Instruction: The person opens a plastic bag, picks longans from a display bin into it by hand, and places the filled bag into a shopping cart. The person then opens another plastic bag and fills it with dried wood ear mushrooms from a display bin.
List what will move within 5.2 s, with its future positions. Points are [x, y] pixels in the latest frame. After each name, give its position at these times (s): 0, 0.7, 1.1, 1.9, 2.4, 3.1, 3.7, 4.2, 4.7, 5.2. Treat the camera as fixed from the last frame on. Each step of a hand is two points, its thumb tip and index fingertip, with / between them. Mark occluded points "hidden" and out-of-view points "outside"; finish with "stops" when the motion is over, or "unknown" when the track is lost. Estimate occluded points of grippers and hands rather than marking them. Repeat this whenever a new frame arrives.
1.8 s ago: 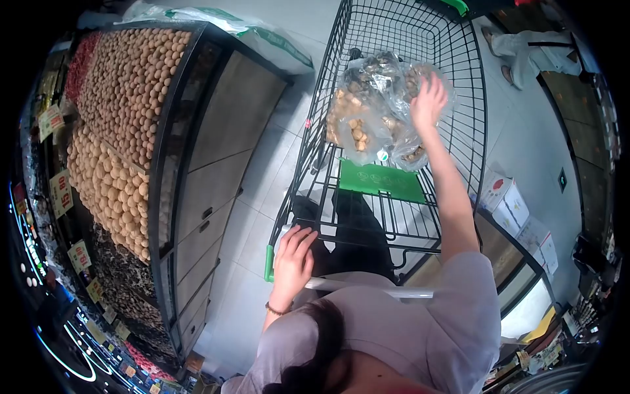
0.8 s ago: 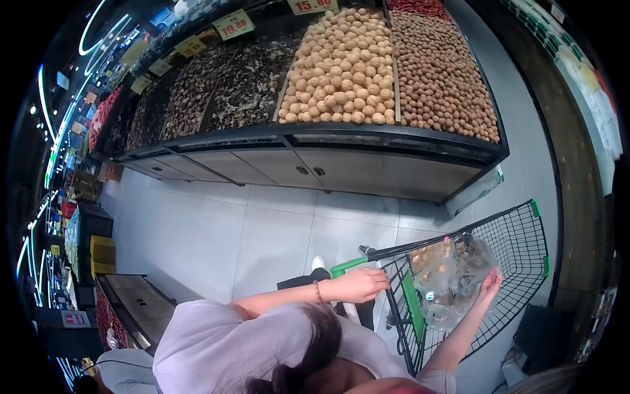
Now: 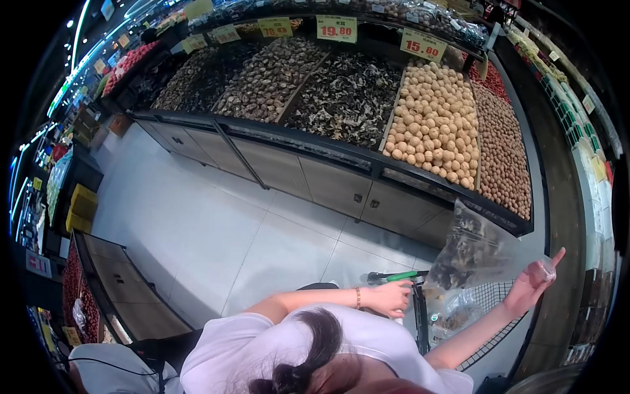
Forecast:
clear plastic bag of wood ear mushrooms: [477, 251] [328, 193] [260, 159] [254, 104] [272, 75] [257, 63] [268, 50] [266, 50] [264, 54] [266, 69]
handful of dried wood ear mushrooms: hidden hidden hidden hidden hidden hidden [322, 35] [351, 62] hidden hidden
left hand: [399, 315]/[395, 307] [306, 215]/[317, 216] [245, 142]/[254, 143] [226, 93]/[229, 95] [245, 67]/[250, 67] [238, 56]/[243, 52] [245, 42]/[248, 41] [239, 46]/[242, 42] [250, 50]/[258, 47] [244, 65]/[250, 60]
right hand: [551, 281]/[559, 254] [337, 178]/[335, 176] [262, 120]/[257, 114] [263, 126]/[261, 118] [273, 88]/[268, 85] [258, 68]/[257, 64] [322, 37]/[332, 29] [349, 62]/[356, 55] [274, 78]/[270, 79] [282, 101]/[282, 100]

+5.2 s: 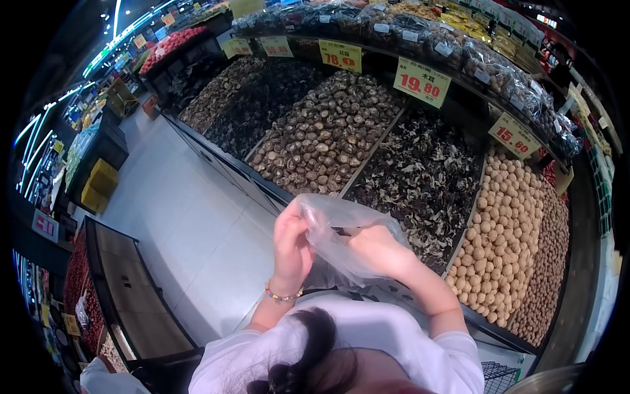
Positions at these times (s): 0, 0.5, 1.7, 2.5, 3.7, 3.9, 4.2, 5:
clear plastic bag of wood ear mushrooms: [343, 239] [342, 235] [300, 198] [301, 204] [332, 224] [335, 230] [339, 228] [333, 223]
left hand: [303, 220]/[315, 209] [297, 226]/[303, 219] [270, 175]/[279, 168] [270, 172]/[288, 168] [304, 211]/[315, 191] [310, 216]/[325, 194] [314, 219]/[327, 196] [313, 214]/[320, 196]
right hand: [350, 256]/[349, 246] [402, 236]/[394, 224] [307, 215]/[306, 209] [296, 193]/[299, 186] [332, 239]/[328, 225] [321, 244]/[315, 232] [317, 228]/[312, 220] [312, 232]/[308, 218]

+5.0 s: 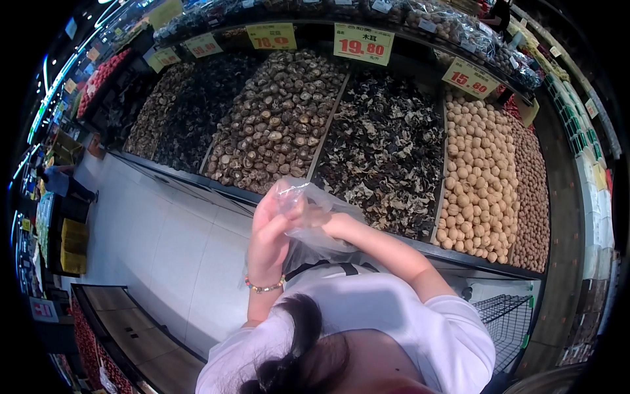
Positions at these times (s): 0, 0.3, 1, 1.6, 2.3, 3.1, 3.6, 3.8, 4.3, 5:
clear plastic bag of wood ear mushrooms: [315, 223] [304, 207] [277, 193] [316, 198] [307, 208] [305, 211] [295, 214] [290, 217] [295, 211] [289, 214]
handful of dried wood ear mushrooms: hidden [302, 210] [411, 121] hidden hidden hidden hidden hidden hidden hidden
left hand: [290, 220]/[293, 197] [270, 209]/[270, 188] [240, 200]/[242, 171] [294, 210]/[301, 182] [273, 210]/[281, 180] [261, 211]/[266, 177] [253, 229]/[247, 201] [242, 231]/[237, 201] [252, 240]/[248, 194] [247, 227]/[243, 202]
right hand: [293, 233]/[283, 219] [300, 220]/[289, 202] [415, 119]/[420, 109] [316, 219]/[303, 206] [305, 217]/[297, 197] [405, 114]/[406, 113] [381, 107]/[392, 106] [376, 115]/[380, 107] [304, 224]/[295, 205] [316, 239]/[309, 221]

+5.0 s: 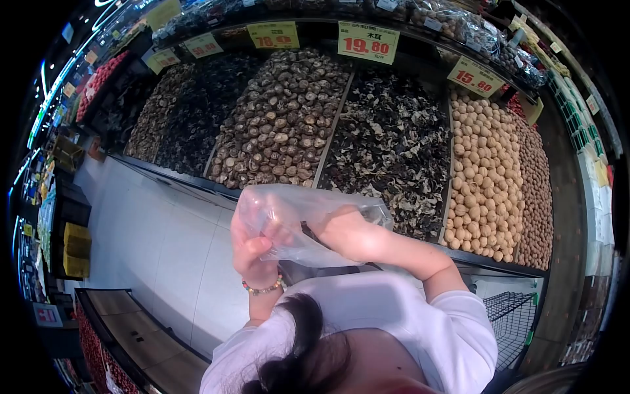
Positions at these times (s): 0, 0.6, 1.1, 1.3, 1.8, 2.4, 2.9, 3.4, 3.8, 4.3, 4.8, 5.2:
clear plastic bag of wood ear mushrooms: [307, 227] [313, 226] [306, 209] [307, 216] [312, 215] [336, 222] [339, 219] [322, 212] [324, 213] [320, 193] [331, 201] [341, 193]
handful of dried wood ear mushrooms: hidden [310, 217] [420, 132] hidden hidden hidden hidden hidden hidden hidden hidden hidden
handful of dried wood ear mushrooms: hidden hidden hidden hidden hidden hidden hidden [327, 208] [347, 216] [433, 142] hidden hidden
left hand: [265, 242]/[258, 214] [270, 237]/[265, 204] [266, 234]/[251, 201] [262, 236]/[246, 201] [269, 234]/[256, 205] [304, 237]/[300, 205] [309, 237]/[310, 198] [288, 219]/[279, 187] [276, 217]/[265, 183] [264, 217]/[248, 175] [271, 215]/[257, 177] [287, 208]/[279, 170]
right hand: [329, 245]/[321, 228] [322, 243]/[308, 229] [437, 132]/[429, 119] [441, 123]/[431, 121] [414, 113]/[413, 98] [306, 232]/[299, 225] [309, 225]/[304, 217] [336, 223]/[322, 198] [367, 221]/[354, 207] [449, 143]/[446, 135] [432, 122]/[424, 118] [341, 215]/[325, 206]

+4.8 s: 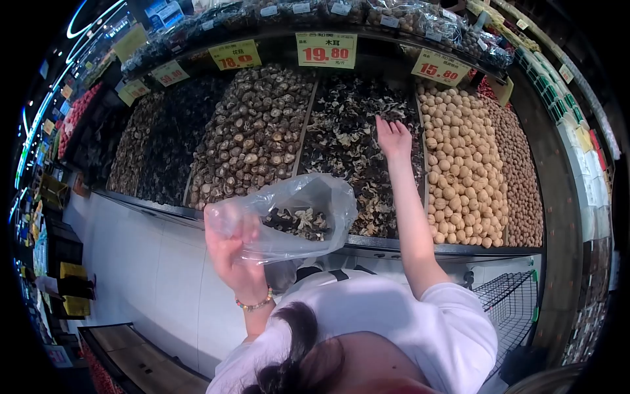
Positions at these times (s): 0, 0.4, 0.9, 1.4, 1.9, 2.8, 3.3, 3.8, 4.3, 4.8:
clear plastic bag of wood ear mushrooms: [290, 221] [300, 211] [303, 220] [291, 228] [291, 228] [316, 201] [294, 201] [281, 203] [310, 219] [304, 239]
handful of dried wood ear mushrooms: hidden hidden hidden hidden hidden [376, 166] [406, 140] hidden hidden hidden
left hand: [235, 243]/[218, 208] [249, 233]/[238, 197] [260, 233]/[251, 201] [254, 229]/[240, 205] [246, 231]/[233, 198] [265, 215]/[247, 195] [227, 219]/[220, 203] [212, 223]/[210, 209] [245, 226]/[254, 226] [253, 220]/[264, 230]
right hand: [397, 121]/[389, 118] [308, 231]/[292, 224] [289, 224]/[283, 205] [289, 233]/[281, 219] [313, 220]/[303, 213] [390, 153]/[378, 143] [410, 134]/[416, 128] [397, 140]/[399, 138] [294, 228]/[280, 217] [286, 252]/[260, 231]

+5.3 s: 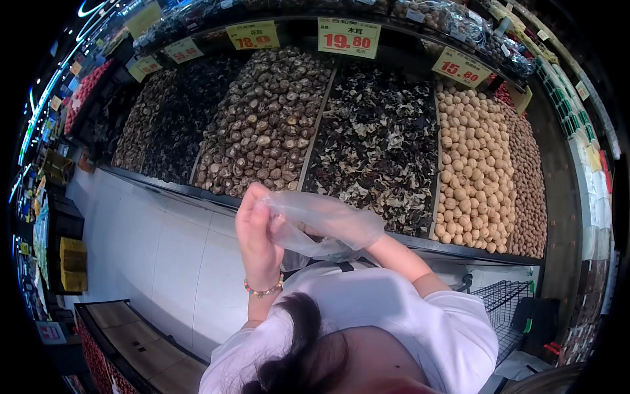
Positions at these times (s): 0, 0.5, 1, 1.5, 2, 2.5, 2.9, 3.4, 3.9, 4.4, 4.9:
clear plastic bag of wood ear mushrooms: [320, 227] [308, 208] [305, 207] [295, 209] [347, 235] [346, 240] [346, 243] [330, 242] [332, 238] [320, 235] [309, 200]
handful of dried wood ear mushrooms: hidden [327, 198] [404, 120] hidden hidden hidden hidden hidden hidden hidden hidden
handful of dried wood ear mushrooms: hidden hidden hidden hidden hidden hidden hidden hidden hidden [318, 240] [345, 179]
left hand: [258, 199]/[267, 211] [238, 185]/[249, 185] [223, 193]/[232, 188] [216, 200]/[226, 193] [299, 208]/[304, 213] [310, 207]/[316, 215] [307, 212]/[311, 219] [283, 207]/[286, 216] [276, 200]/[279, 205] [252, 208]/[261, 210] [246, 190]/[255, 180]
right hand: [300, 218]/[281, 201] [341, 199]/[334, 174] [403, 123]/[401, 125] [411, 115]/[421, 110] [302, 229]/[295, 218] [312, 242]/[312, 230] [315, 245]/[314, 239] [290, 241]/[291, 235] [313, 237]/[303, 225] [314, 247]/[299, 225] [354, 188]/[357, 168]

